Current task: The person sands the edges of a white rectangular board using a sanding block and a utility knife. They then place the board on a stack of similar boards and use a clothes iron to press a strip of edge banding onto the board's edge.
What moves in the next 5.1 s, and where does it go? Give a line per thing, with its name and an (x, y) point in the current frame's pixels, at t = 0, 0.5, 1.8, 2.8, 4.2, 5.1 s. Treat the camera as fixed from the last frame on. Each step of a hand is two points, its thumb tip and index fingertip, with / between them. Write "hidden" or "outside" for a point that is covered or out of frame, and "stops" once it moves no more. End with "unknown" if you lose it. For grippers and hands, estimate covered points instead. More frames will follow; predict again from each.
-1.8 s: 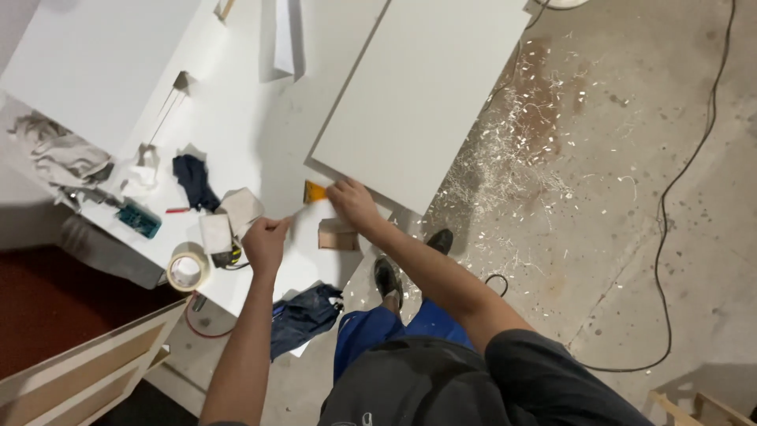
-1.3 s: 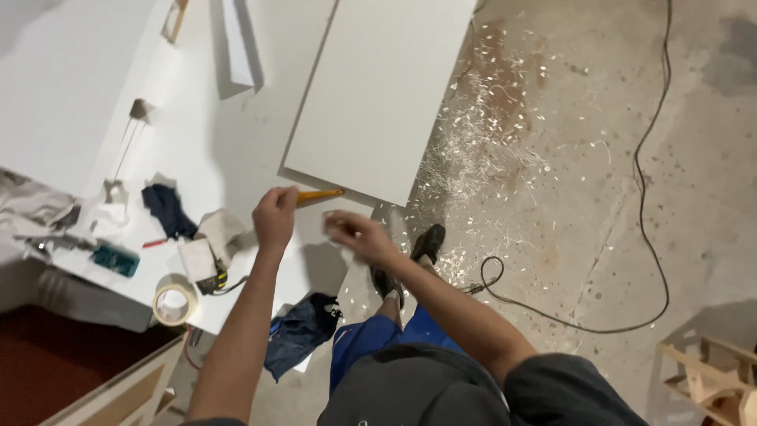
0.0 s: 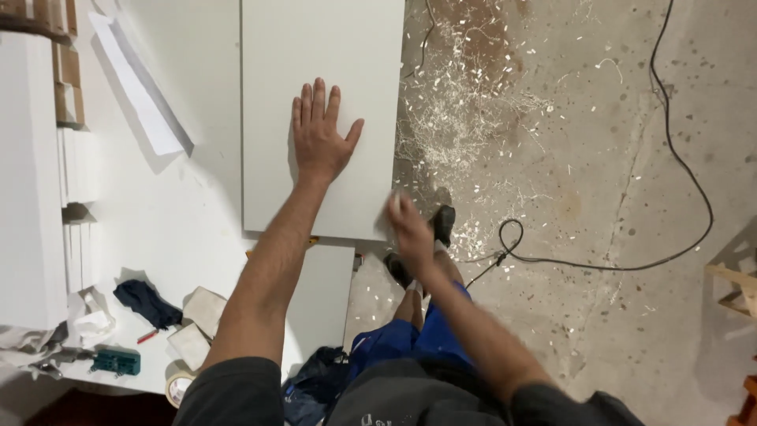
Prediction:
sanding block: (395, 205) (393, 121) (401, 20) (404, 8) (388, 184) (383, 194)
left hand: (359, 120)/(336, 88) (363, 123)/(336, 91) (362, 129)/(337, 94) (363, 134)/(352, 98) stops
right hand: (395, 213)/(393, 199) (388, 158)/(385, 141) (394, 44)/(394, 21) (395, 19)/outside (384, 178)/(381, 162) (377, 214)/(372, 200)

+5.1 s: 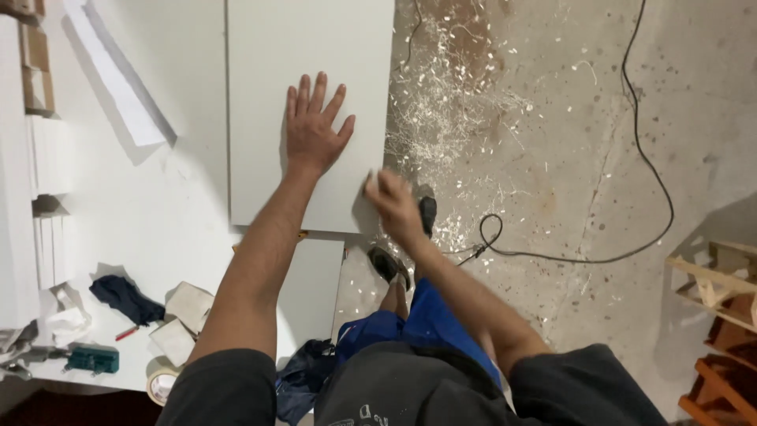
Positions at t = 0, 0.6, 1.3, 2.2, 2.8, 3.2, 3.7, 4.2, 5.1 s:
sanding block: (373, 182) (383, 23) (380, 72) (363, 217) (316, 295) (325, 282) stops
left hand: (351, 112)/(343, 83) (355, 117)/(345, 84) (351, 116)/(344, 87) (347, 114)/(341, 86) (347, 115)/(342, 86) (320, 102)/(306, 82) (326, 105)/(308, 84) stops
right hand: (368, 201)/(363, 188) (383, 19)/(371, 21) (390, 75)/(384, 59) (358, 209)/(362, 209) (324, 299)/(314, 298) (341, 220)/(333, 185) outside (366, 66)/(368, 78) (381, 210)/(379, 211)

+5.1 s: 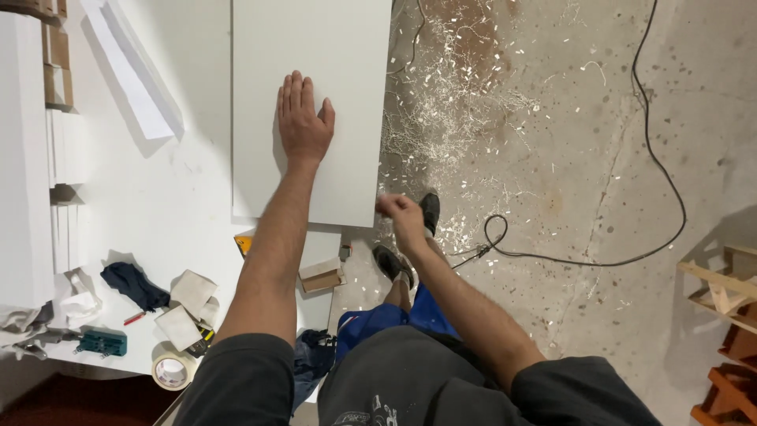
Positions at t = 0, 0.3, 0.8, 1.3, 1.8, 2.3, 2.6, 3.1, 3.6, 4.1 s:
white rectangular board: (310, 101) (310, 101) (310, 101) (310, 101) (310, 101) (311, 84) (315, 85) (239, 142) (4, 151) outside
left hand: (325, 99)/(307, 78) (329, 98)/(310, 77) (330, 98)/(312, 76) (330, 94)/(310, 71) (325, 90)/(310, 72) (353, 213)/(342, 226) (355, 215)/(358, 215) (303, 275)/(299, 273) (53, 303)/(65, 305) (32, 287)/(58, 285)
right hand: (377, 201)/(375, 202) (383, 158)/(384, 157) (385, 37)/(391, 43) outside outside outside outside outside/(294, 3) (42, 19)/(55, 25) (8, 15)/(38, 27)

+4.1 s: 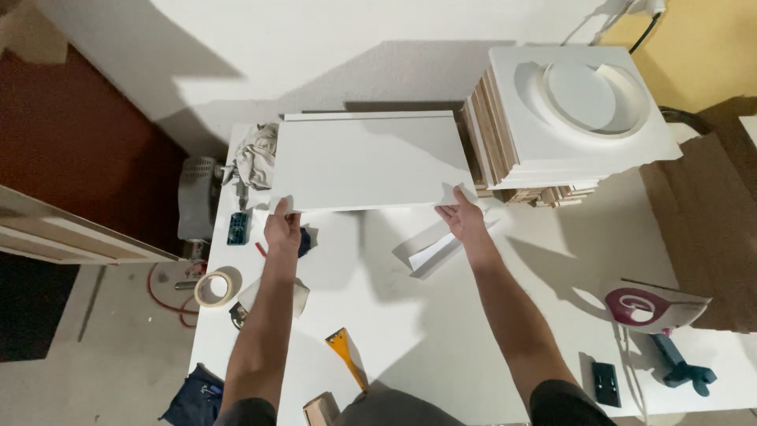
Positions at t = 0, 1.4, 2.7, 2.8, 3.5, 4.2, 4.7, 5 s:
white board with raw chipboard edge: (750, 133) (750, 133) outside outside outside (596, 360) (542, 348) (534, 346)
left hand: (283, 200)/(280, 205) (437, 324)/(434, 331) outside outside outside outside outside outside
right hand: (456, 190)/(450, 195) (530, 340)/(520, 341) outside outside outside outside (743, 408)/(691, 381) (716, 403)/(663, 378)

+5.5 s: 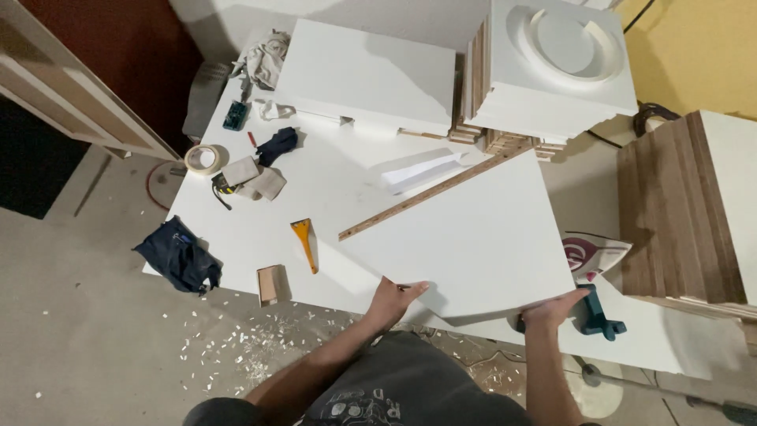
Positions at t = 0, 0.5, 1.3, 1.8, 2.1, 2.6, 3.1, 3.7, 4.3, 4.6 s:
white board with raw chipboard edge: (467, 243) (448, 243) (417, 224) (406, 230) (407, 227) (419, 226) (425, 224) (450, 223) stops
white edge banding strip: hidden hidden hidden hidden hidden hidden hidden hidden (572, 72) (551, 71)
left hand: (425, 286)/(404, 265) (399, 245)/(396, 244) (385, 240)/(388, 238) (384, 247)/(384, 250) (380, 245)/(379, 250) (369, 246)/(366, 250) (379, 242)/(375, 245) (471, 247)/(478, 246) (495, 250)/(482, 269) (473, 259)/(469, 278)
right hand: (590, 286)/(560, 270) (586, 254)/(569, 255) (539, 225)/(535, 227) (541, 219)/(529, 211) (541, 213)/(529, 207) (542, 215)/(526, 211) (557, 218)/(540, 201) (444, 288)/(451, 265) (576, 72)/(567, 78) (563, 71)/(560, 72)

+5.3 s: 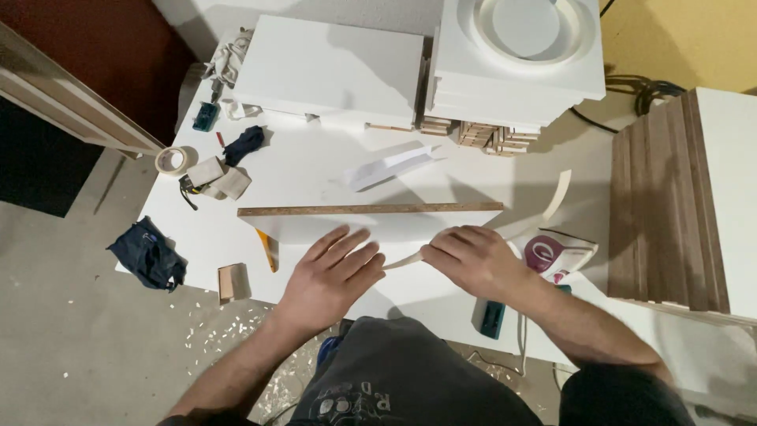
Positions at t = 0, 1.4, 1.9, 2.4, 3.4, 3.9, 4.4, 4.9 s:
white edge banding strip: (503, 237) (372, 212) (373, 210) (371, 212) (373, 215) (381, 221) (371, 219) (379, 217)
folded paper sheet: (392, 167) (392, 167) (392, 167) (392, 167) (392, 167) (399, 168) (410, 161) (367, 215)
left hand: (380, 266)/(385, 254) (248, 215)/(247, 207) (250, 214)/(248, 207) (245, 215)/(243, 209) (249, 212)/(245, 208) (376, 206)/(375, 199) (376, 150)/(385, 155) (354, 192)/(360, 197)
right hand: (429, 251)/(428, 253) (505, 203)/(503, 201) (504, 207)/(504, 200) (504, 206)/(503, 202) (505, 209)/(504, 206) (498, 210)/(497, 208) stops

